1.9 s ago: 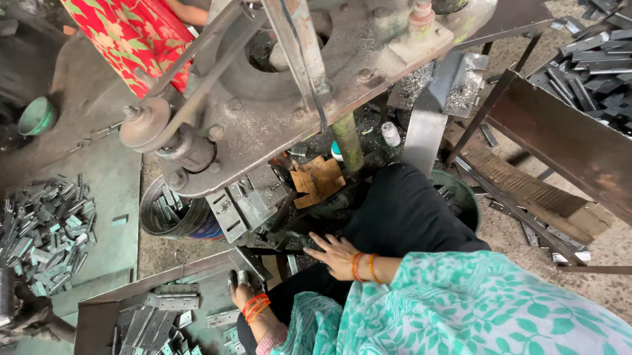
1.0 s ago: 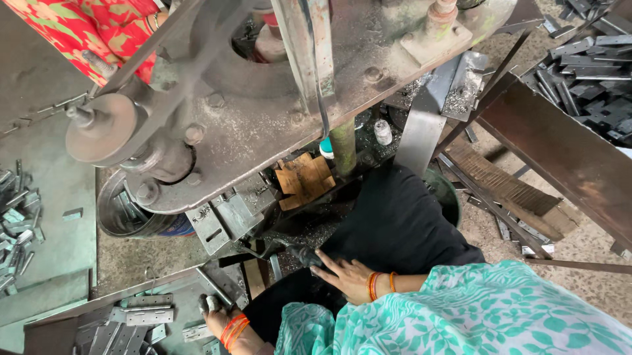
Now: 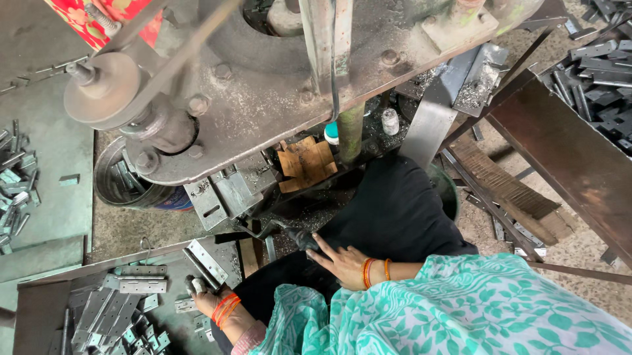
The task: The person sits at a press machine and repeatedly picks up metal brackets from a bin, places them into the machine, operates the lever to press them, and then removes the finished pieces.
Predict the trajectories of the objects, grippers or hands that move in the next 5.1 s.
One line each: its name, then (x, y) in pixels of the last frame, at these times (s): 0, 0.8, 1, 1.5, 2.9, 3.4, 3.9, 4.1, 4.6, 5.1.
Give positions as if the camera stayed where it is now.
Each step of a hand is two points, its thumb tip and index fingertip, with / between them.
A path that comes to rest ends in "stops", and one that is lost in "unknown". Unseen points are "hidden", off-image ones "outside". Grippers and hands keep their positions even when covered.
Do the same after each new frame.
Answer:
steel hinge bracket: (205, 264) (206, 264) (207, 263) (209, 261) (244, 218) (248, 165) (243, 159) (241, 153) (241, 151) (234, 146)
press lever with black grip: (303, 239) (303, 238) (304, 236) (305, 235) (315, 220) (317, 219) (317, 222) (321, 220) (334, 225) (326, 217)
left hand: (188, 275)/(180, 269) (187, 275)/(181, 270) (189, 275)/(183, 270) (192, 273)/(185, 268) (238, 227)/(215, 225) (253, 183)/(243, 177) (265, 191)/(259, 185) (262, 187)/(258, 181) (261, 183)/(257, 177) (253, 170)/(250, 165)
right hand: (346, 275)/(310, 252) (346, 273)/(311, 250) (346, 272)/(311, 249) (346, 271)/(311, 247) (349, 261)/(321, 228) (349, 258)/(322, 225) (333, 239)/(318, 208) (330, 234)/(323, 203) (342, 238)/(335, 207) (334, 230)/(325, 198)

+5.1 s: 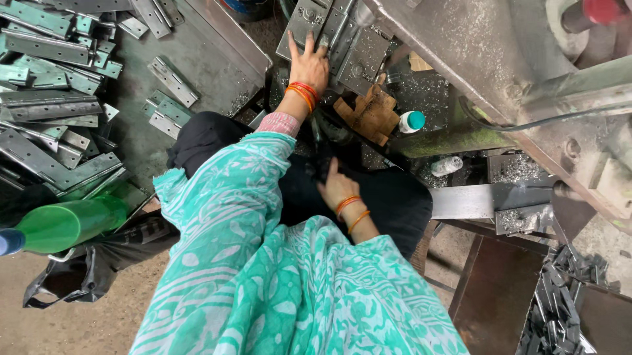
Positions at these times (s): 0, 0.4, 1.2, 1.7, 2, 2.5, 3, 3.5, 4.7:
steel hinge bracket: (339, 32) (337, 35) (345, 29) (345, 26) (349, 25) (350, 23) (342, 39) (331, 69) (334, 52)
press lever with black grip: (322, 168) (324, 165) (332, 151) (319, 172) (334, 154) (317, 177) (333, 156) (334, 155) (325, 135)
left hand: (325, 67)/(323, 60) (325, 66)/(325, 60) (336, 57)/(335, 52) (332, 59)/(333, 51) (335, 58)/(333, 51) (336, 52)/(335, 46) (324, 83)/(323, 74) (320, 92)/(319, 85) (319, 87)/(320, 78)
right hand: (316, 182)/(338, 156) (318, 180)/(338, 154) (326, 165)/(347, 143) (316, 189)/(336, 161) (328, 172)/(348, 145) (314, 196)/(333, 168) (325, 173)/(347, 144) (333, 162)/(346, 145) (321, 147)/(332, 121)

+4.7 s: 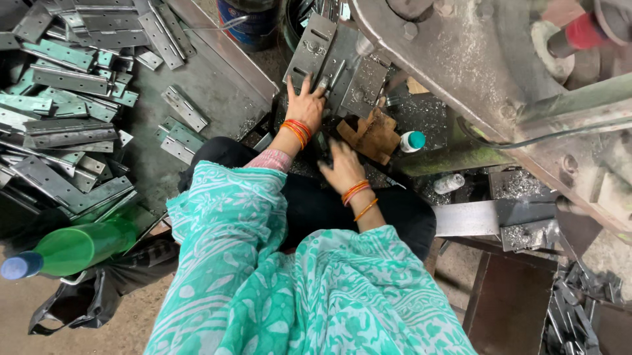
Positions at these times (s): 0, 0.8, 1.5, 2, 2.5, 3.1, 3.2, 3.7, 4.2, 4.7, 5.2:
steel hinge bracket: (335, 77) (339, 67) (345, 57) (351, 47) hidden hidden hidden hidden hidden hidden hidden
steel hinge bracket: (178, 149) (178, 149) (178, 149) (178, 149) (178, 149) (180, 155) (177, 150) (179, 133) (326, 95) (337, 73) (335, 72)
press lever with black grip: (327, 154) (316, 184) (316, 182) (317, 183) (321, 172) stops
left hand: (320, 109)/(321, 100) (328, 95)/(328, 89) (335, 90)/(333, 85) (341, 77)/(338, 74) (309, 93)/(305, 81) (195, 152)/(173, 140) (191, 146)/(168, 135) (179, 135)/(180, 122) (318, 130)/(320, 122) (319, 103)/(318, 99) (324, 102)/(324, 94)
right hand: (322, 164)/(333, 140) (309, 192)/(314, 175) (308, 192)/(312, 177) (313, 187)/(315, 173) (317, 182)/(323, 164) (315, 175)/(319, 160) (315, 175)/(319, 160) (315, 176)/(318, 160) (318, 173)/(322, 156) (315, 183)/(321, 165) (319, 180)/(325, 162)

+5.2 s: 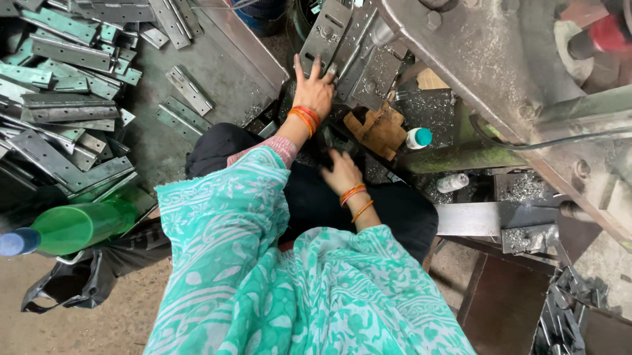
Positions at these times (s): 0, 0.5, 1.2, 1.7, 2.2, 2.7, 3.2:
steel hinge bracket: (346, 59) (351, 53) (354, 54) (355, 49) (356, 33) (361, 28) (339, 85)
press lever with black grip: (328, 161) (324, 168) (321, 172) (315, 182) (324, 161) (318, 170) (326, 161)
left hand: (332, 90)/(331, 82) (334, 84)/(332, 79) (338, 83)/(338, 78) (342, 78)/(341, 74) (344, 65)/(341, 61) (345, 62)/(344, 55) (320, 116)/(317, 110)
right hand: (322, 170)/(328, 152) (317, 174)/(321, 159) (315, 177)/(320, 162) (309, 183)/(313, 170) (317, 165)/(324, 150) (312, 173)/(316, 159) (319, 168)/(325, 152)

